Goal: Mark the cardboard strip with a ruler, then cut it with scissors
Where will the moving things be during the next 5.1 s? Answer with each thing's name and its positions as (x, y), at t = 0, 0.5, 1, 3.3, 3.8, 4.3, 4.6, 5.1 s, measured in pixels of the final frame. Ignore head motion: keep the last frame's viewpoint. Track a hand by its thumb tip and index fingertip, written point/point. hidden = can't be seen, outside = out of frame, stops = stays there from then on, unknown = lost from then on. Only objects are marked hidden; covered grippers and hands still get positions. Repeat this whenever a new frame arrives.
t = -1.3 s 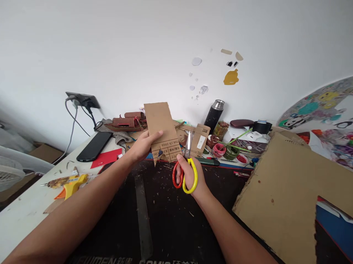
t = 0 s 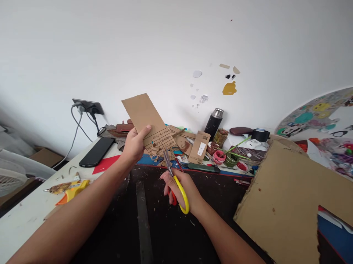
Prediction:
printed cardboard strip: (148, 123) (151, 125) (151, 125) (153, 131) (153, 130) (156, 133) stops
left hand: (153, 126)/(151, 124) (156, 128)/(154, 127) (156, 128)/(154, 127) (159, 132)/(157, 131) (159, 132)/(157, 131) (161, 134)/(159, 134) stops
right hand: (162, 173)/(161, 179) (164, 172)/(161, 179) (164, 172)/(161, 179) (164, 173)/(167, 185) (161, 174)/(164, 182) (164, 170)/(165, 181) (164, 171)/(167, 183) (164, 171)/(168, 184)

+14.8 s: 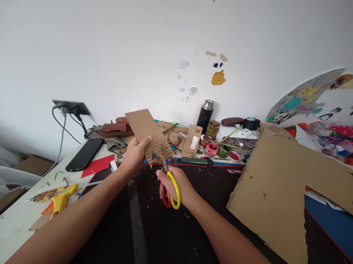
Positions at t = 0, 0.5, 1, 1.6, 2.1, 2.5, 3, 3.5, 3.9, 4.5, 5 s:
right hand: (154, 171)/(159, 178) (149, 172)/(157, 176) (148, 176)/(155, 174) (149, 180)/(153, 172) (151, 171)/(156, 175) (154, 165)/(158, 174) (156, 166)/(161, 177) (157, 168)/(163, 178) (158, 169)/(164, 179) (157, 169)/(161, 179) (154, 169)/(157, 173)

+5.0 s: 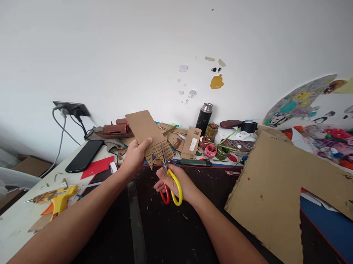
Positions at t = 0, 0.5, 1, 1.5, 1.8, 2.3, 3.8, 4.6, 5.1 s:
right hand: (154, 170)/(157, 174) (156, 168)/(160, 177) (156, 168)/(163, 179) (157, 169)/(163, 181) (157, 170)/(163, 181) (158, 171)/(162, 181) (151, 179)/(156, 171) (154, 169)/(157, 172) (156, 166)/(159, 175)

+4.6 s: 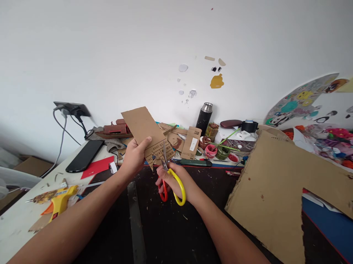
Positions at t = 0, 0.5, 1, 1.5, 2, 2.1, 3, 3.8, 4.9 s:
printed cardboard strip: (148, 135) (147, 135) (149, 136) (149, 137) (149, 138) (149, 139) (118, 116) (172, 137) (139, 109)
red and yellow scissors: (169, 175) (170, 176) (170, 176) (170, 176) (170, 177) (170, 178) (169, 176) (181, 167) (162, 180)
left hand: (153, 137)/(151, 136) (154, 137)/(152, 136) (155, 138)/(153, 137) (155, 139)/(154, 137) (156, 140)/(153, 139) (156, 140)/(154, 139) (131, 123)/(126, 124) (162, 146)/(158, 154) (131, 119)/(124, 132)
right hand: (154, 169)/(157, 172) (156, 166)/(159, 175) (156, 166)/(160, 177) (155, 168)/(162, 178) (156, 169)/(165, 178) (157, 169)/(165, 179) (155, 169)/(160, 175) (169, 155)/(173, 163) (150, 185)/(150, 172)

